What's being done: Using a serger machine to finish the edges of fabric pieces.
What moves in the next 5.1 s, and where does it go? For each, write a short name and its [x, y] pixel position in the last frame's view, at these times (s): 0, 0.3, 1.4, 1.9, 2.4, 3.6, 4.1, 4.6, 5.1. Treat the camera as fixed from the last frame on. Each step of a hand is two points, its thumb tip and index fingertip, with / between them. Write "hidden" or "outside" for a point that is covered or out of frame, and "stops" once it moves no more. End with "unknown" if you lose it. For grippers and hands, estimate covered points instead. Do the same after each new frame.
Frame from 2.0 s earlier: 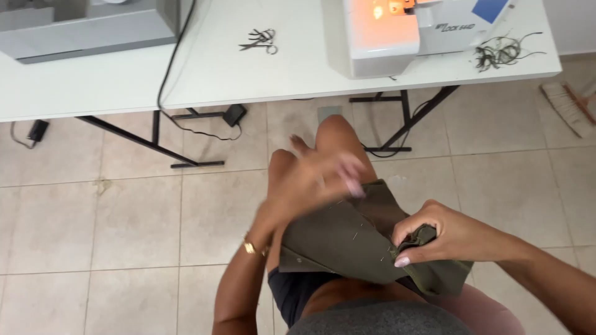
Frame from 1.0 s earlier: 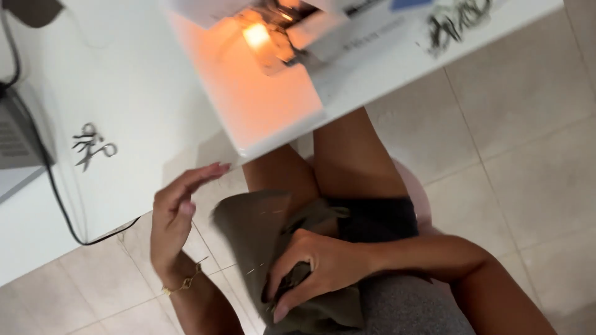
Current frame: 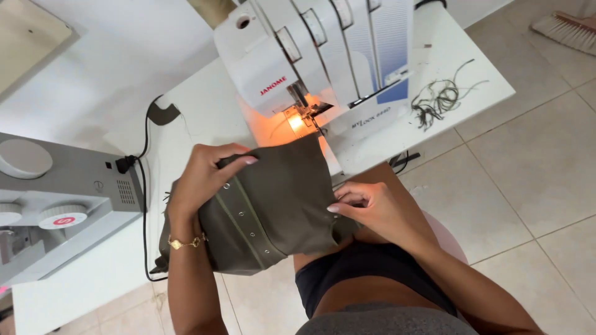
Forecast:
olive green fabric garment: [265, 205] [265, 199] [265, 189] [271, 192] [256, 184] [268, 175] [288, 173] stops
left hand: [253, 160]/[255, 156] [250, 156]/[252, 161] [230, 90]/[250, 86] [203, 63]/[277, 56] [289, 184]/[285, 151] [306, 177]/[306, 153] [287, 165]/[283, 141] [219, 66]/[246, 48] [249, 106]/[262, 94]
right hand: [327, 210]/[332, 205] [334, 199]/[337, 208] [288, 191]/[284, 160] [294, 190]/[287, 163] [299, 177]/[291, 157] [316, 175]/[312, 171] [307, 177]/[307, 164] [310, 177]/[308, 162] [311, 175]/[308, 159]

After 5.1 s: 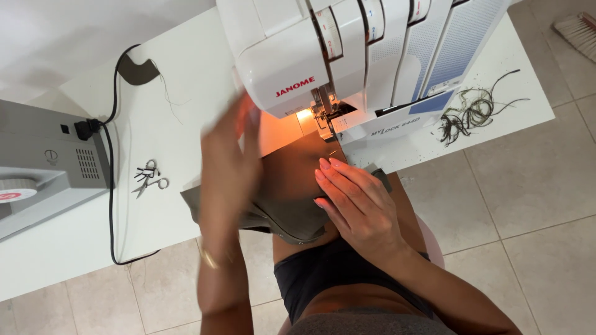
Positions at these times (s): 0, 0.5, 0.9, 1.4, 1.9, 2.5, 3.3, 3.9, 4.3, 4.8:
olive green fabric garment: [289, 188] [271, 186] [272, 173] [269, 161] [270, 175] [287, 186] [308, 212] [306, 204] [295, 198] [298, 191]
white Janome serger machine: [359, 61] [359, 61] [365, 47] [347, 26] outside stops
left hand: [254, 104]/[270, 83] [301, 184]/[326, 154] [303, 180]/[325, 152] [291, 147]/[317, 126] [291, 153]/[316, 126] [285, 144]/[314, 127] [292, 164]/[304, 143] [291, 167]/[317, 137] [297, 167]/[314, 131] [292, 149]/[311, 123]
right hand: [320, 193]/[318, 173] [389, 136]/[478, 79] [374, 143]/[476, 93] [364, 118]/[462, 60] [357, 197]/[369, 156] [347, 232]/[322, 220] [359, 302]/[349, 248] [372, 250]/[358, 228] [392, 235]/[384, 220] [400, 244]/[401, 227]

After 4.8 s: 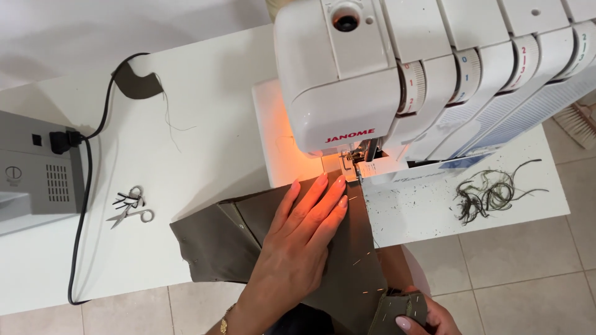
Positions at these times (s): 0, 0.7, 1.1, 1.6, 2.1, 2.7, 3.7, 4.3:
olive green fabric garment: [303, 251] [303, 251] [304, 245] [304, 242] [306, 238] [308, 240] [317, 240] [315, 236]
left hand: [318, 226]/[345, 202] [313, 226]/[345, 197] [315, 220]/[345, 191] [312, 217]/[343, 192] [307, 206]/[346, 177] [321, 206]/[338, 180] [327, 210]/[337, 176] [323, 198]/[336, 165]
right hand: [400, 317]/[400, 293] [399, 313]/[388, 289] [399, 311]/[385, 298] [399, 309]/[383, 288] [393, 301]/[374, 282] [363, 250]/[369, 262] [370, 261]/[367, 263] [374, 249]/[364, 252]

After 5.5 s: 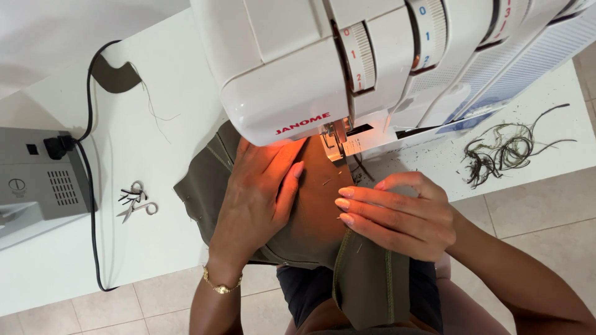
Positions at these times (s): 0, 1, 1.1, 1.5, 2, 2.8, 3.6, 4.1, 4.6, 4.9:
olive green fabric garment: [298, 219] [299, 212] [299, 212] [299, 211] [291, 212] [265, 207] [253, 208] [250, 197] [248, 193] [247, 190]
left hand: [297, 164]/[302, 142] [290, 149]/[281, 170] [290, 148]/[280, 168] [280, 145]/[273, 161] [249, 153]/[234, 117] [168, 217]/[125, 187] [325, 217]/[333, 197] [323, 215]/[326, 194] [322, 210]/[326, 186] [318, 205]/[326, 177]
right hand: [353, 211]/[346, 215] [362, 205]/[355, 211] [360, 203]/[356, 211] [370, 195]/[356, 200] [367, 241]/[363, 242] [377, 234]/[371, 241] [367, 240]/[362, 239] [366, 238]/[359, 235] [365, 232]/[357, 231] [362, 228]/[354, 226]

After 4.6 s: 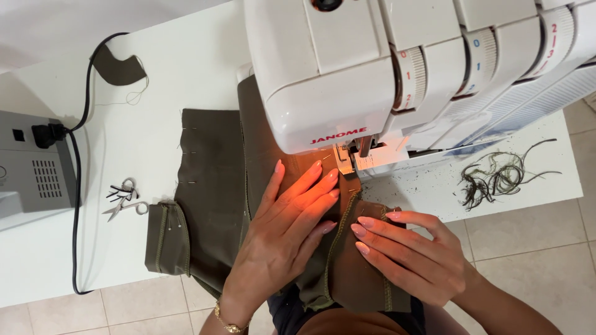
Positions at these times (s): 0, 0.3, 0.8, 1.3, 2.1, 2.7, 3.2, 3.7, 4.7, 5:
olive green fabric garment: [256, 200] [257, 197] [269, 205] [292, 211] [303, 214] [298, 214] [292, 213] [252, 195] [249, 185] [253, 185]
thin trimmed fabric strip: [364, 186] [364, 186] [364, 186] [352, 178] [349, 183] [358, 179] [398, 183] [407, 184] stops
left hand: [330, 222]/[337, 199] [327, 217]/[337, 190] [343, 250]/[355, 196] [343, 232]/[355, 202] [342, 231]/[350, 203] [341, 231]/[349, 204] [340, 230]/[351, 203] [339, 234]/[340, 203] [334, 228]/[343, 195] [335, 227]/[343, 193]
right hand: [372, 247]/[363, 246] [370, 243]/[361, 241] [372, 250]/[359, 235] [399, 177]/[374, 176] [365, 182]/[385, 183] [372, 175]/[377, 174] [424, 182]/[424, 194] [366, 231]/[357, 229] [358, 236]/[353, 234] [359, 235]/[355, 232]

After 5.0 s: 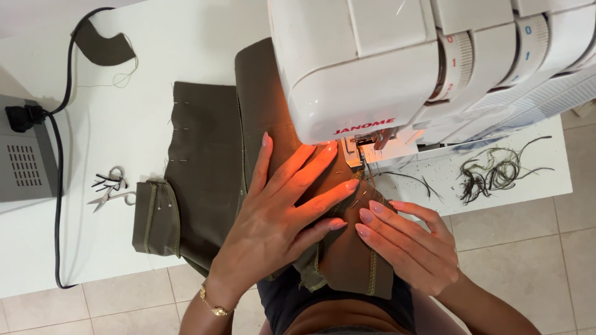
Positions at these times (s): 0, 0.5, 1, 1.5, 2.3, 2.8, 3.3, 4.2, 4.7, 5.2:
olive green fabric garment: [256, 177] [257, 175] [264, 186] [266, 184] [270, 190] [269, 191] [264, 194] [274, 191] [272, 183] [270, 178]
small sewing pin: hidden hidden [356, 181] [364, 190] [370, 192] [184, 180] [95, 174] [124, 161] [153, 148] [153, 148]
left hand: [343, 222]/[351, 186] [344, 217]/[355, 178] [331, 176]/[328, 169] [332, 174]/[331, 173] [330, 173]/[334, 172] [236, 177]/[240, 185] [104, 168]/[110, 174] [352, 222]/[360, 188] [345, 215]/[360, 182] [342, 200]/[356, 174]
right hand: [365, 229]/[362, 226] [371, 222]/[364, 221] [373, 222]/[364, 225] [373, 226]/[365, 225] [378, 230]/[366, 225] [402, 244]/[365, 224] [383, 228]/[363, 223] [384, 242]/[368, 228] [384, 238]/[365, 219] [386, 230]/[363, 211]

